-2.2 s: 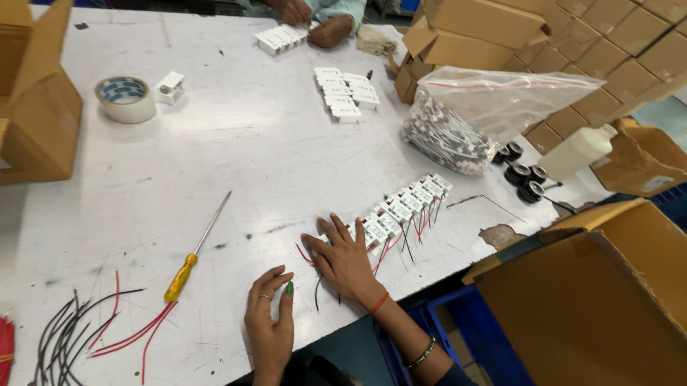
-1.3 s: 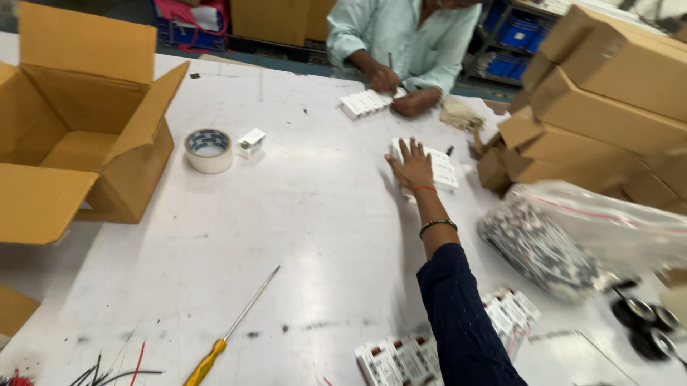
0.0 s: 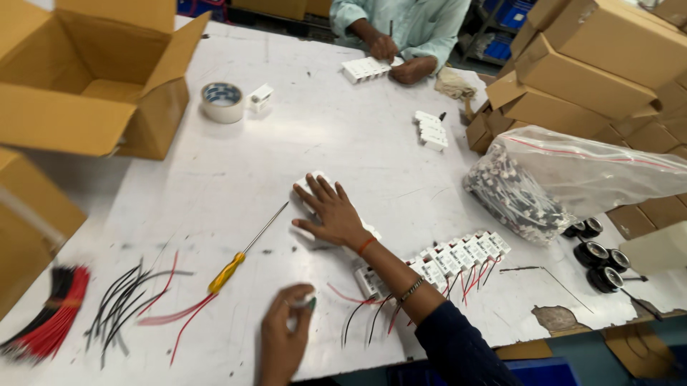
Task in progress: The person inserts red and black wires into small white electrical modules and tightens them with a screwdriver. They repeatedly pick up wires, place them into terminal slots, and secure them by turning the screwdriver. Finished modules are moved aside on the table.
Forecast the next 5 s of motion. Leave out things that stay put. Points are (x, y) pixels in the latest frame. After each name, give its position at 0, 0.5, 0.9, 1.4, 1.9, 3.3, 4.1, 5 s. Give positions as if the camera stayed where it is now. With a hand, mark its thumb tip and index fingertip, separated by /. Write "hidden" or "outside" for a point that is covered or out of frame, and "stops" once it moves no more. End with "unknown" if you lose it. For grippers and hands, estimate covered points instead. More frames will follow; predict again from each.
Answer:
row of five white modules: (336, 210) (287, 263) (286, 268) (289, 272) (284, 289) (274, 263) (261, 305) (285, 287)
left hand: (307, 306)/(308, 291) (223, 259)/(219, 247) (233, 251)/(231, 241) (243, 247)/(234, 243) (236, 284)/(222, 286) (224, 300)/(208, 268) (234, 360)/(209, 323) (286, 243)/(285, 219)
right hand: (292, 223)/(295, 183) (254, 288)/(244, 240) (342, 271)/(345, 246) (328, 314)/(347, 276) (323, 314)/(347, 268) (315, 271)/(327, 252) (287, 298)/(312, 257) (284, 357)/(269, 336)

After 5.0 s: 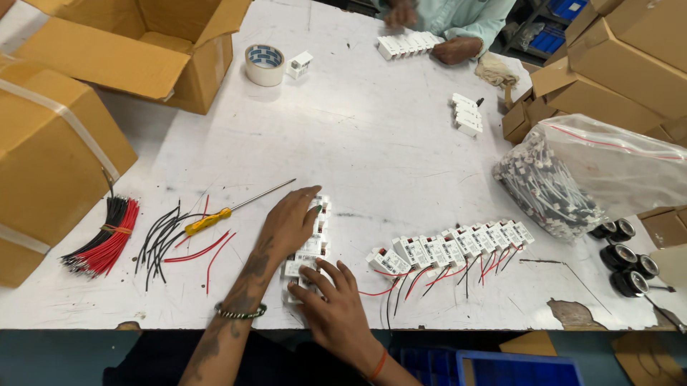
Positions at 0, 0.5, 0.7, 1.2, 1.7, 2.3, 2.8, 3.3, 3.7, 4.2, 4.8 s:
yellow-handled screwdriver: (235, 208) (235, 208) (235, 208) (235, 208) (225, 211) (266, 192) (368, 254) (363, 255) (368, 260) (375, 255) (361, 265)
row of five white modules: (309, 247) (294, 261) (286, 258) (280, 259) stops
few black wires: hidden hidden hidden hidden hidden hidden (126, 219) (120, 231) (143, 201) (230, 282) (228, 287)
left hand: (312, 208)/(314, 185) (244, 254)/(233, 224) (244, 273)/(231, 244) (171, 234)/(165, 220) (182, 221)/(166, 213) (162, 215)/(155, 213) (153, 208)/(150, 212) (154, 220)/(152, 215) (131, 220)/(132, 210) (230, 272)/(238, 273) (243, 283)/(242, 286)
right hand: (303, 310)/(292, 288) (350, 300)/(336, 273) (326, 291)/(332, 251) (300, 239)/(298, 216) (221, 219)/(204, 208) (272, 199)/(266, 182) (363, 245)/(368, 233) (348, 241)/(352, 244) (356, 249)/(358, 251) (372, 250)/(374, 247) (406, 252)/(370, 265)

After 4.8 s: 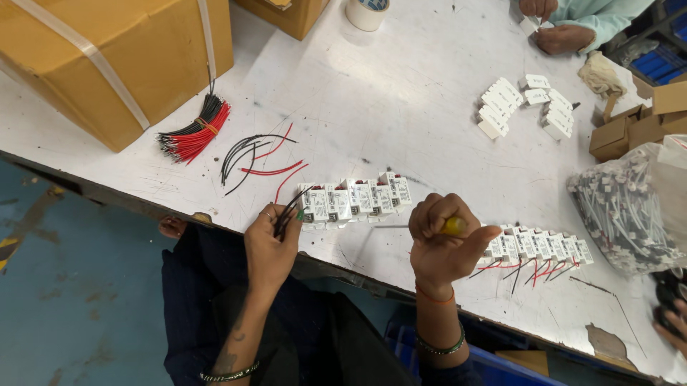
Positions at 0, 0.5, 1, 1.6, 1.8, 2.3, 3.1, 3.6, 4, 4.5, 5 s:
yellow-handled screwdriver: (442, 226) (406, 221) (357, 204) (345, 204) (341, 205) (339, 207) (375, 218) (374, 220) (385, 227) (384, 212) (375, 210)
few black wires: (286, 214) (285, 217) (282, 216) (288, 214) (288, 215) (290, 218) (303, 233) (290, 232) (297, 218) (296, 227) (291, 222)
single black wire: hidden hidden hidden hidden hidden hidden (275, 237) (277, 212) stops
left hand: (300, 215)/(298, 218) (297, 223)/(296, 224) (298, 222)/(298, 223) (299, 219)/(297, 222) (300, 218)/(297, 222) (302, 220)/(299, 222) (311, 235)/(310, 220) (308, 229)/(306, 222) (308, 217)/(305, 209) (312, 225)/(306, 215) (309, 224)/(305, 215)
right hand: (491, 228)/(440, 232) (448, 198)/(418, 227) (403, 161)/(385, 197) (384, 164)/(371, 204) (376, 168)/(365, 208) (370, 175)/(360, 212) (410, 191)/(392, 225) (412, 192)/(391, 224) (422, 195)/(404, 229) (433, 186)/(412, 218) (415, 177)/(397, 211)

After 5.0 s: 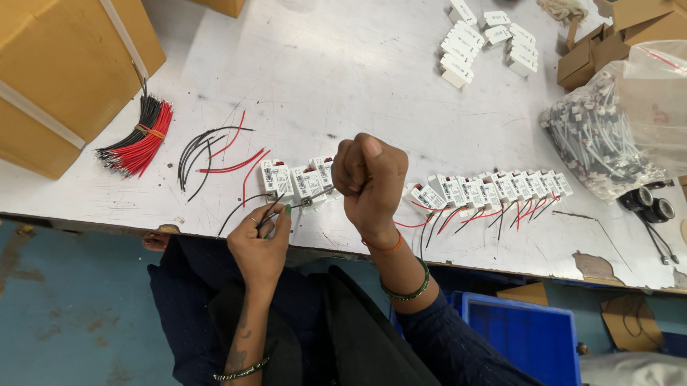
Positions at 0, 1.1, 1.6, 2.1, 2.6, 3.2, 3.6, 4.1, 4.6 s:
yellow-handled screwdriver: (341, 186) (335, 184) (338, 186) (385, 157) (366, 159) (294, 44) (283, 18) outside outside
sealed strapped cardboard box: (67, 71) (67, 71) (67, 71) (67, 71) (67, 71) (67, 71) (67, 71) (67, 71) outside
open yellow cardboard box: (220, 6) (220, 6) (220, 6) (220, 6) (220, 6) (220, 6) (220, 6) outside outside
few black wires: (267, 213) (282, 214) (256, 221) (201, 218) (243, 224) (257, 199) (274, 206) hidden hidden
left hand: (286, 212)/(280, 203) (293, 209)/(288, 202) (272, 214)/(266, 205) (207, 212)/(210, 209) (246, 215)/(244, 207) (271, 190)/(266, 186) (281, 197)/(276, 191) (287, 202)/(282, 195) (264, 194)/(260, 188)
right hand: (375, 143)/(366, 181) (366, 143)/(356, 184) (368, 147)/(356, 187) (362, 141)/(370, 170) (329, 142)/(343, 162) (261, 45)/(273, 31) (236, 2)/outside outside outside

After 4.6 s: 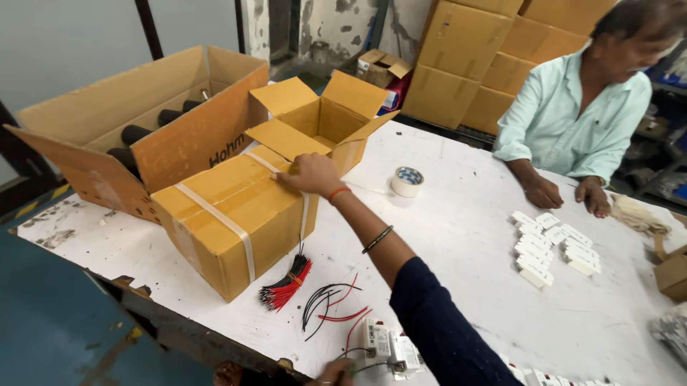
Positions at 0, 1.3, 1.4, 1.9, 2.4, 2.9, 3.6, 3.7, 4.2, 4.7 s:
yellow-handled screwdriver: (327, 179) (550, 235) (552, 231) (540, 208) (360, 264) (331, 235) outside outside outside outside
sealed strapped cardboard box: (238, 218) (460, 217) (468, 211) (468, 193) (547, 208) stops
banded red and black wire bundle: (288, 283) (288, 283) (288, 283) (288, 283) (311, 300) (282, 267) (299, 276) stops
few black wires: hidden (304, 335) (305, 336) (280, 344) (292, 323) (298, 323) (296, 361) (360, 380) (386, 368) (378, 379)
left hand: (347, 352)/(344, 345) (306, 339)/(306, 338) (306, 339)/(306, 336) (280, 342)/(284, 340) (288, 331)/(292, 331) (296, 328)/(299, 327) (307, 364)/(311, 352) (356, 383)/(363, 375) (391, 369)/(391, 368) (388, 377)/(388, 378)
right hand: (268, 177)/(296, 173) (510, 197)/(520, 211) (516, 194)/(524, 207) (506, 174)/(520, 183) (320, 296)/(327, 275) (305, 261)/(297, 255) outside/(592, 384) outside (563, 370)/(555, 376) outside/(503, 372)

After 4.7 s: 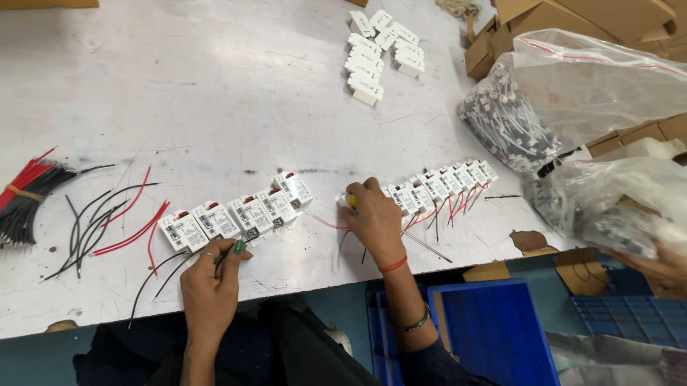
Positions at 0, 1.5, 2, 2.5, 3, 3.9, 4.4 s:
yellow-handled screwdriver: (386, 223) (290, 205) (279, 207) (267, 211) (264, 210) (291, 221) (318, 224)
few black wires: (228, 255) (235, 247) (236, 248) stops
left hand: (237, 249)/(240, 248) (245, 241)/(239, 236) stops
right hand: (340, 210)/(351, 192) (337, 155)/(311, 194) (311, 149)/(304, 193) (287, 155)/(289, 202) (282, 151)/(288, 199) (305, 164)/(297, 214) (343, 190)/(336, 215)

